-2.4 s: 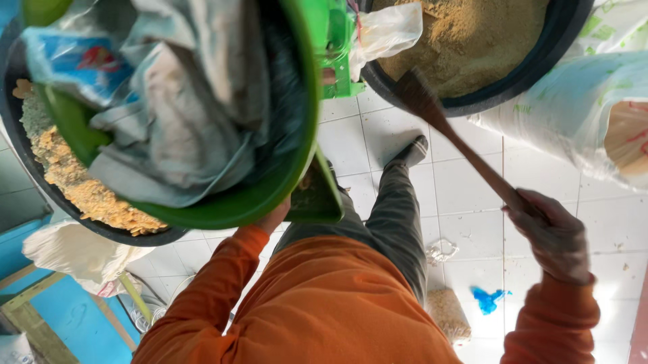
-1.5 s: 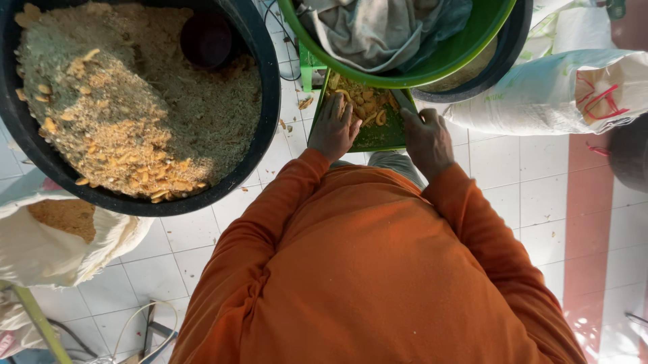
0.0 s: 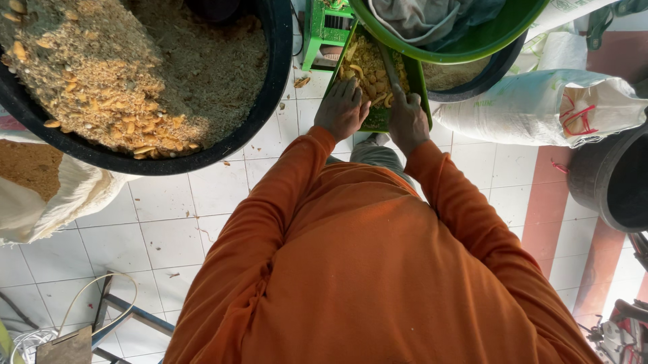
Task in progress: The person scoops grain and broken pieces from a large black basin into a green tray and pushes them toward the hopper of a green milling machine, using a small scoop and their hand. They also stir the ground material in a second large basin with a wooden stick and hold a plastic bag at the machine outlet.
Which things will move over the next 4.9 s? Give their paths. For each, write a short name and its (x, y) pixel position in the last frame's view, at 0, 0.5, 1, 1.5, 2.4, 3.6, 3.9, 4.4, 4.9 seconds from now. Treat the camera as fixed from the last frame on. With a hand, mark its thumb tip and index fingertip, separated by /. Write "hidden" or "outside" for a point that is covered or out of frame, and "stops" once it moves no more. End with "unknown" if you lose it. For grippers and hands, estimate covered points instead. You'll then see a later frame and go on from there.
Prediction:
wooden spatula: (392, 73) (404, 75) (386, 76) (386, 79) (384, 82) (386, 84) (388, 80) (403, 94) (406, 80)
left hand: (369, 101)/(356, 87) (371, 100)/(357, 87) (371, 99)/(358, 90) (369, 99)/(356, 89) (370, 102)/(357, 101) (368, 100)/(353, 90) (366, 100)/(351, 94) (370, 102)/(355, 91) (366, 101)/(351, 103)
right hand: (399, 114)/(400, 92) (407, 106)/(410, 84) (403, 117)/(402, 105) (392, 113)/(395, 97) (397, 118)/(398, 100) (391, 119)/(394, 102) (388, 115)/(393, 96) (421, 136)/(420, 118) (407, 111)/(408, 94)

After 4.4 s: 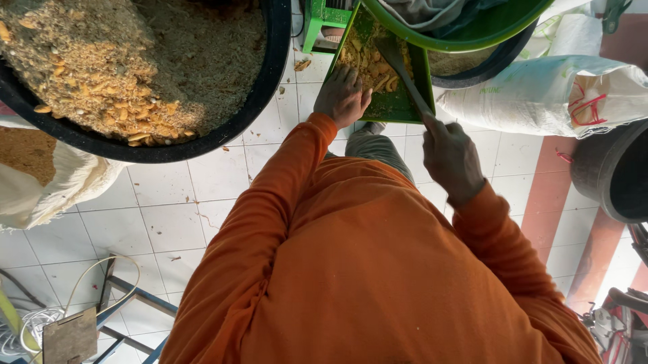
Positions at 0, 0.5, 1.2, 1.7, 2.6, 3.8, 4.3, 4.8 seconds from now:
wooden spatula: (406, 81) (409, 66) (381, 76) (395, 61) (387, 66) (407, 63) (393, 59) (388, 74)
left hand: (372, 89)/(356, 77) (368, 87)/(352, 89) (364, 89)/(351, 91) (362, 92)/(350, 92) (358, 86)/(344, 94) (362, 91)/(346, 83) (362, 90)/(346, 77) (362, 90)/(349, 76)
right hand: (423, 126)/(423, 107) (410, 98)/(411, 81) (395, 115)/(399, 97) (390, 106)/(401, 70) (395, 108)/(397, 89) (414, 100)/(416, 83) (398, 98)/(400, 79) (401, 120)/(402, 102)

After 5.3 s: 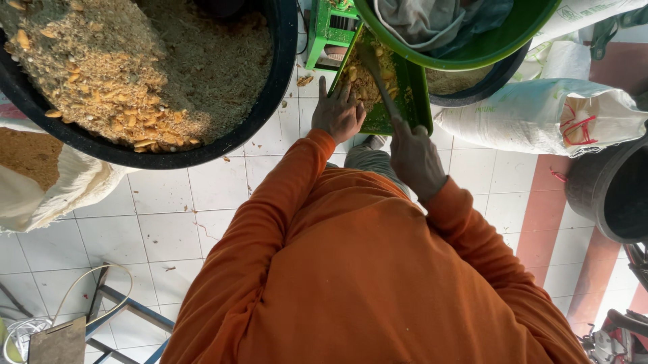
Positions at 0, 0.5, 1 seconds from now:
wooden spatula: (382, 87) (403, 94) (391, 103)
right hand: (390, 129)/(391, 113) (404, 126)/(408, 108) (407, 143)/(406, 124)

